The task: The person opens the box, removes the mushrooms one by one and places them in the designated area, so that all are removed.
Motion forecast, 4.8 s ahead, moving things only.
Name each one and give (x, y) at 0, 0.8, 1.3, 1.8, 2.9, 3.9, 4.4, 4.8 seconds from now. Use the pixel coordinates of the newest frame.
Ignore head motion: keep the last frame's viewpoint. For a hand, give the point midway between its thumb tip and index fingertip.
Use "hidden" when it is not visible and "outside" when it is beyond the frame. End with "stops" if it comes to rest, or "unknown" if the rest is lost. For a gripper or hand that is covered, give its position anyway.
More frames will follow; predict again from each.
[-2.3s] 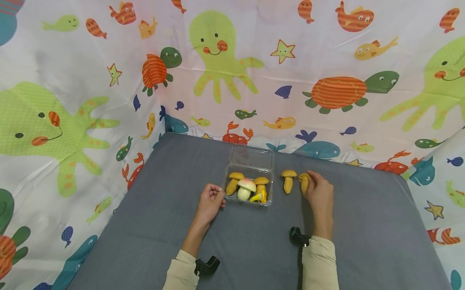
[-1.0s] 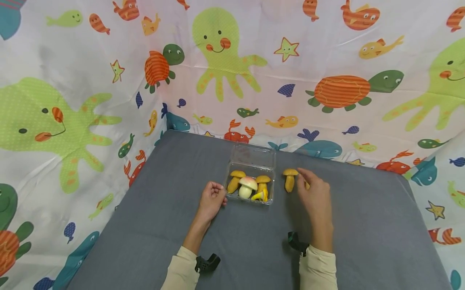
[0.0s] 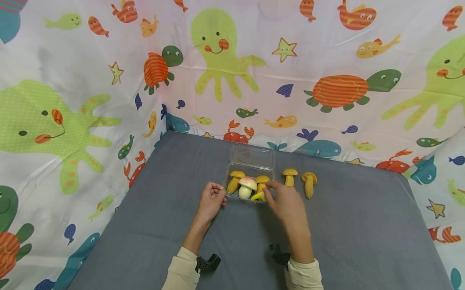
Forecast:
small bright yellow toy chanterelle: (259, 196) (256, 195) (255, 195) (255, 194) (260, 192) (265, 186) (287, 181) (304, 178)
right hand: (266, 187) (260, 190) (257, 190) (257, 188) (263, 184) (269, 177) (291, 173) (309, 169)

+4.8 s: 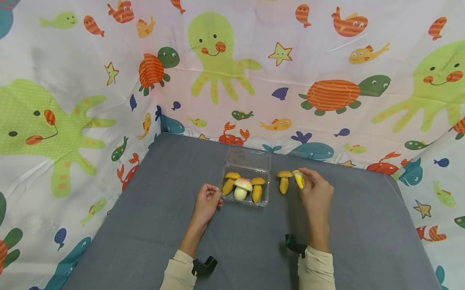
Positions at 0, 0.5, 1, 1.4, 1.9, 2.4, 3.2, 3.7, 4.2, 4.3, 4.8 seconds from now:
small bright yellow toy chanterelle: (299, 180) (314, 180) (321, 183) (321, 184) (321, 184) (320, 188) (319, 190) stops
right hand: (304, 171) (319, 172) (327, 176) (327, 178) (326, 179) (325, 182) (324, 185) (328, 185) (318, 179) (315, 179) (298, 174)

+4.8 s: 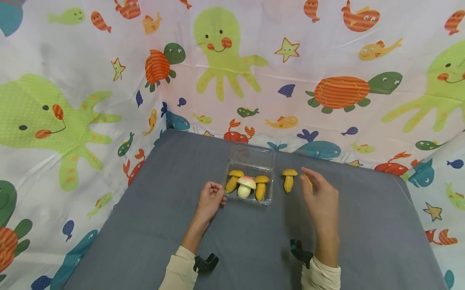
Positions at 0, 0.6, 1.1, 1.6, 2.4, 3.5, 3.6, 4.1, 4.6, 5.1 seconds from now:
white toy mushroom with pinkish cap: (246, 187) (246, 187) (246, 187) (244, 187) (245, 187) (250, 183) (251, 183) (262, 181) (276, 183) (288, 187)
right hand: (303, 173) (270, 173) (250, 178) (246, 181) (247, 180) (254, 176) (256, 175) (267, 174) (282, 175) (294, 179)

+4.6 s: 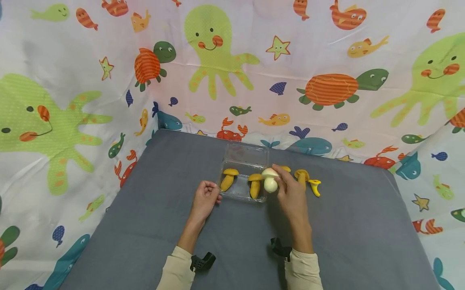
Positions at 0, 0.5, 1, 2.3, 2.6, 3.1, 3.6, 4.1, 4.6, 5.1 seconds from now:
white toy mushroom with pinkish cap: (270, 180) (282, 184) (284, 190) (282, 199) stops
right hand: (275, 172) (287, 176) (290, 181) (286, 190) (286, 192) (286, 193) (287, 195) (289, 193) (277, 181) (268, 175)

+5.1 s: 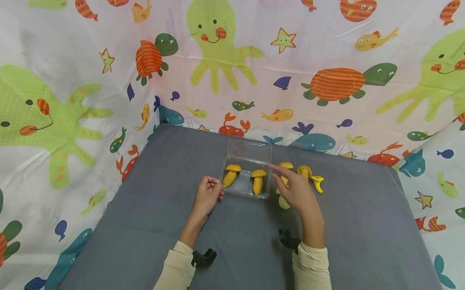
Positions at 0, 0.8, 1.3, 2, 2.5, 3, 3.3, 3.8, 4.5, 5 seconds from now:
tan toy mushroom with round cap: (231, 175) (231, 175) (231, 175) (229, 176) (229, 176) (233, 176) (236, 175) (244, 172) (263, 171) (277, 172)
right hand: (271, 171) (243, 169) (236, 169) (234, 168) (234, 168) (236, 167) (240, 166) (248, 163) (268, 162) (283, 164)

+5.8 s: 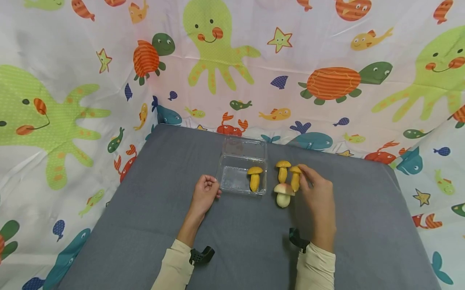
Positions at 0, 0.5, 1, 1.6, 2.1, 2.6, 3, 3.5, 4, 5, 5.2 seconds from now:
tan toy mushroom with round cap: (295, 178) (304, 184) (304, 192) (303, 197) (302, 200) stops
right hand: (302, 170) (310, 176) (309, 183) (308, 188) (306, 191) (306, 193) (306, 195) (306, 195) (307, 185) (262, 170) (255, 172)

